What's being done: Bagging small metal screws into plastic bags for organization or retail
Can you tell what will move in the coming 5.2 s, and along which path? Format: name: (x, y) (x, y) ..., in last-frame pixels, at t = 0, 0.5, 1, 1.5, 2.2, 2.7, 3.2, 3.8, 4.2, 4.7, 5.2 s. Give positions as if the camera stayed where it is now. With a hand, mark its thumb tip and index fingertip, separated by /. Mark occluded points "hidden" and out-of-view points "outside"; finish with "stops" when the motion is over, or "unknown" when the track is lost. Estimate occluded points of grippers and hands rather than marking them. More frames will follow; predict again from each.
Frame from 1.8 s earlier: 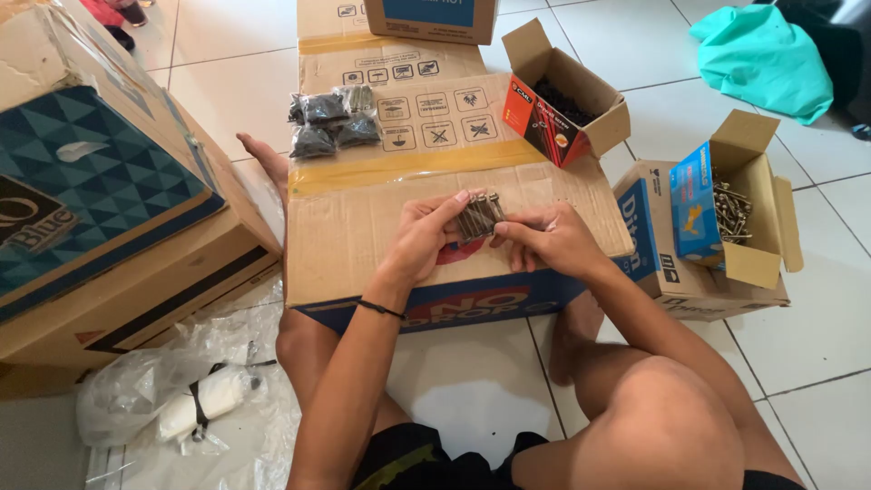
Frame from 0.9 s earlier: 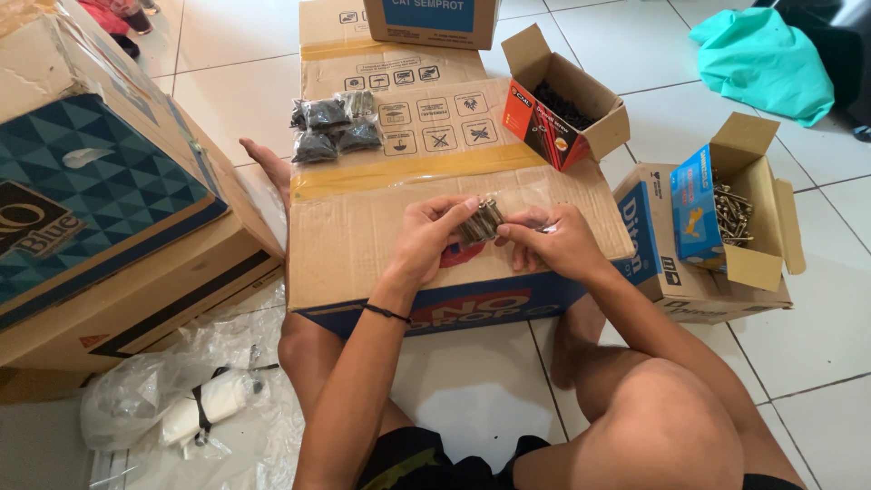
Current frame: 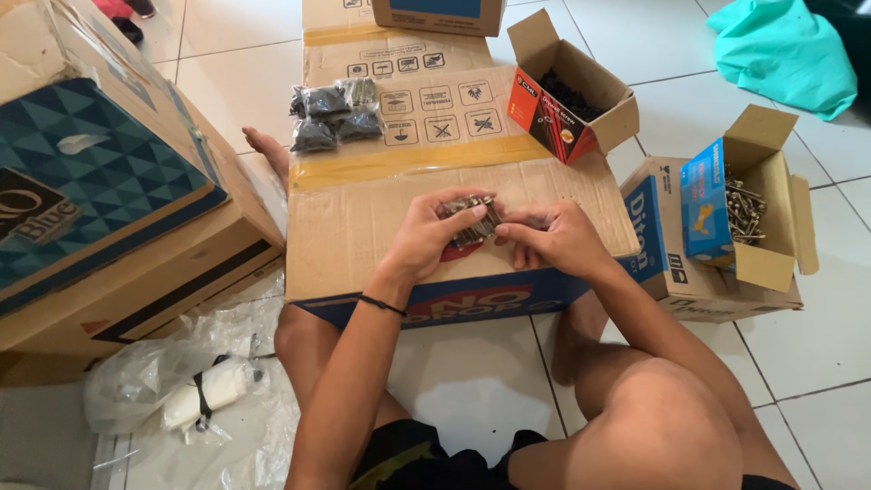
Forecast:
clear plastic bag of brass-colored screws: (472, 220) (477, 220) (479, 222) (482, 225) (480, 227) (465, 191) (466, 180) stops
long brass-colored screw: hidden hidden hidden hidden hidden hidden (581, 160) (545, 141) (526, 178) (516, 174) (521, 170)
left hand: (492, 210)/(492, 189) (466, 187)/(495, 192) (471, 194)/(496, 193) (476, 198)/(498, 197) (478, 198)/(500, 199) (462, 158)/(486, 165) (466, 157)/(487, 159) (469, 153)/(491, 154) stops
right hand: (498, 233)/(493, 231) (755, 195)/(753, 192) (737, 220)/(735, 223) (730, 220)/(748, 216) (740, 211)/(741, 207) (766, 191)/(767, 190) (587, 151)/(574, 146) (543, 145)/(547, 120) (540, 161)/(537, 146) (526, 172)/(530, 154) (536, 161)/(533, 158)

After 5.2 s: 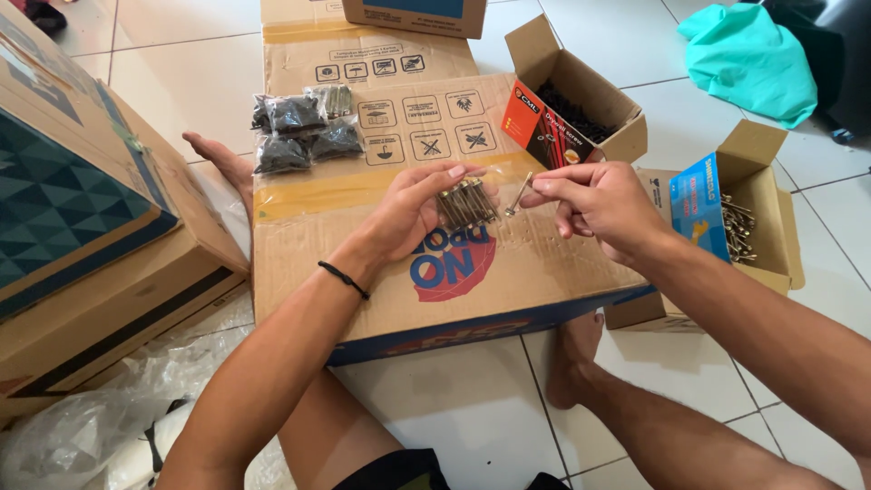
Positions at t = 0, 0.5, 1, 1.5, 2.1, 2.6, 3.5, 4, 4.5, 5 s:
clear plastic bag of brass-colored screws: (465, 206) (467, 201) (467, 206) (470, 212) (469, 212) (470, 213) (465, 222) stops
long brass-colored screw: (520, 193) (514, 187) (502, 204) (503, 179) (522, 186) (507, 196) (501, 225) (500, 228) hidden hidden
left hand: (460, 173)/(484, 172) (464, 172)/(485, 167) (466, 174)/(488, 171) (473, 195)/(480, 166) (473, 192)/(483, 163) (477, 195)/(490, 166) (477, 201)/(482, 187) (482, 201)/(485, 188) (478, 199)/(480, 195) (477, 195)/(483, 194)
right hand: (537, 185)/(532, 180) (538, 188)/(533, 179) (521, 189)/(517, 183) (524, 181)/(514, 166) (539, 152)/(538, 166) (521, 189)/(505, 193) (508, 222)/(492, 215) (519, 230)/(502, 226) (730, 182)/(743, 205) (759, 255)/(759, 261)

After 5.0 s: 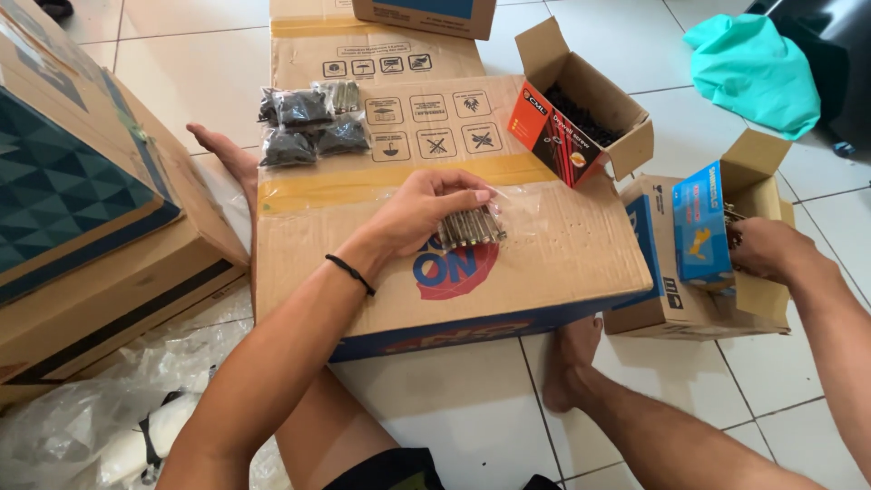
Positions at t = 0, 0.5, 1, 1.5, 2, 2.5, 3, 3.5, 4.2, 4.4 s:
long brass-colored screw: hidden hidden hidden (562, 206) (504, 202) (509, 209) (512, 224) hidden hidden hidden
left hand: (488, 196)/(493, 195) (489, 193)/(496, 192) (485, 185)/(492, 191) (489, 189)/(497, 190) (496, 205)/(498, 186) (497, 204)/(498, 183) (496, 204)/(497, 183) (494, 194)/(492, 168) (499, 206)/(500, 187) (493, 216)/(495, 191)
right hand: (763, 266)/(763, 272) (786, 253)/(789, 262) (739, 186)/(739, 177) (582, 201)/(587, 197) (515, 207)/(523, 195) (520, 226)/(521, 209) (523, 228)/(514, 218) (552, 211)/(574, 167) (510, 230)/(504, 245) (505, 231)/(505, 257)

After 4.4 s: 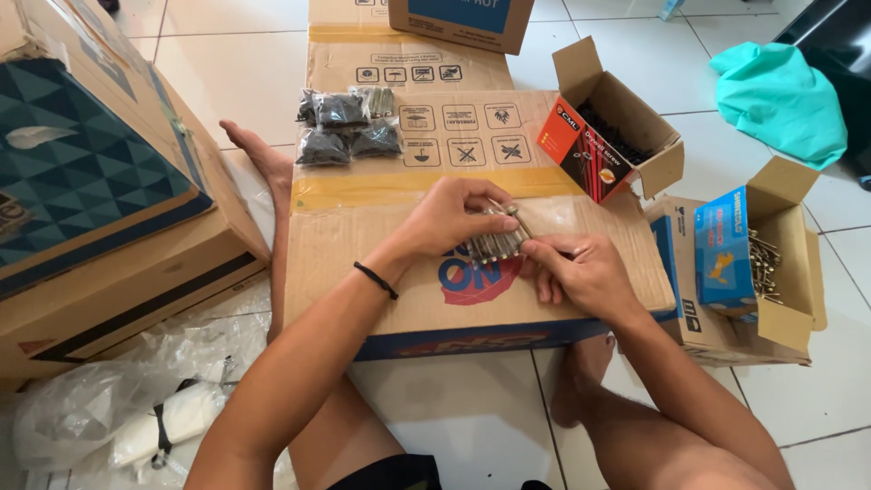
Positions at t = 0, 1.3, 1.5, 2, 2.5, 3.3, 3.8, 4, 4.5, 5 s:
clear plastic bag of brass-colored screws: (498, 240) (492, 250) (493, 249) (498, 244) (517, 245) (539, 248) (537, 224) (531, 206) (452, 105) (419, 115)
left hand: (513, 229)/(515, 205) (514, 238)/(518, 215) (512, 240)/(515, 216) (515, 235)/(513, 209) (515, 227)/(515, 207) (526, 222)/(533, 208) (503, 213)/(520, 222) (514, 203)/(514, 176) (377, 120)/(364, 104) (367, 129)/(355, 101)
right hand: (524, 245)/(523, 271) (516, 252)/(524, 281) (513, 258)/(526, 284) (519, 256)/(517, 266) (549, 230)/(540, 216) (562, 233)/(555, 223) (541, 238)/(551, 228) (539, 215)/(543, 204) (456, 110)/(452, 99) (427, 140)/(423, 115)

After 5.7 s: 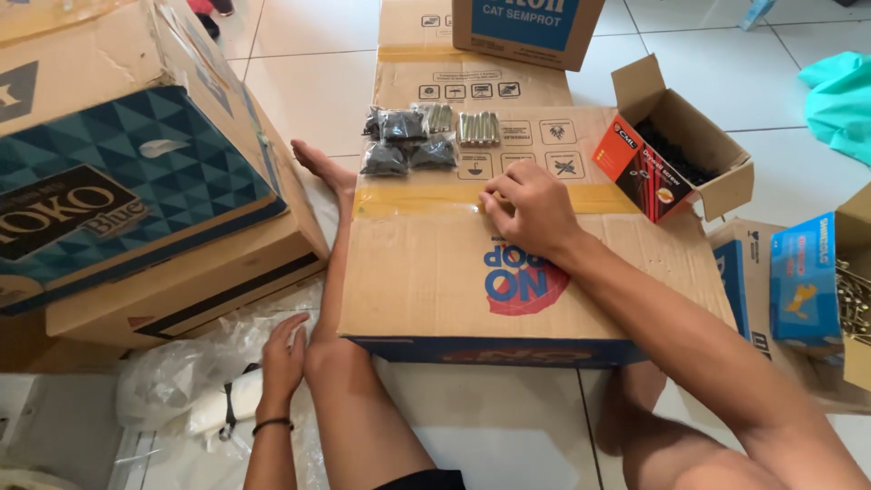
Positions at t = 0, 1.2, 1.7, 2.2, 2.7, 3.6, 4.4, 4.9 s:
small empty clear plastic bag: hidden hidden (340, 207) (495, 149) (486, 159) (506, 175) (512, 194) (513, 195)
left hand: (300, 329)/(307, 315) (255, 375)/(248, 359) (314, 217)/(336, 179) (455, 134)/(458, 103) (442, 130)/(440, 124) (519, 186)/(498, 159) (513, 208)/(516, 185) (501, 214)/(511, 190)
right hand: (485, 194)/(488, 191) (483, 208)/(485, 197) (475, 210)/(472, 210) (530, 169)/(533, 164) (527, 163)/(526, 164) (503, 190)/(514, 176) (490, 244)/(493, 218) (516, 210)/(504, 213)

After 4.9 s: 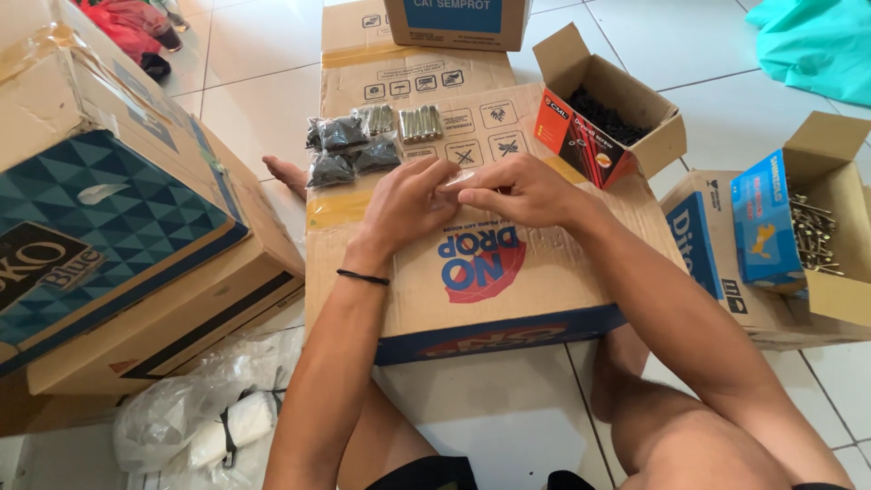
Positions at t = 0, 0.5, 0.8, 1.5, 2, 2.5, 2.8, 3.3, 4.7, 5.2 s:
small empty clear plastic bag: (459, 181) (461, 187) (465, 185) (471, 187) (471, 183) (472, 184) (469, 182) (472, 181) (494, 195) hidden
long brass-colored screw: hidden hidden hidden hidden hidden hidden hidden (811, 192) (535, 198) hidden
left hand: (454, 201)/(458, 177) (457, 209)/(467, 178) (451, 208)/(472, 170) (455, 211)/(478, 176) (457, 208)/(477, 170) (458, 209)/(476, 171) (458, 208)/(476, 170) (460, 205)/(477, 166) (492, 209)/(503, 167) (520, 219)/(534, 199)
right hand: (459, 195)/(449, 200) (701, 214)/(679, 215) (832, 228)/(820, 215) (798, 225)/(818, 219) (819, 224)/(820, 223) (809, 239)/(815, 238) (826, 233)/(837, 228) (833, 187)/(844, 184) (532, 243)/(526, 194) (488, 283)/(479, 237)

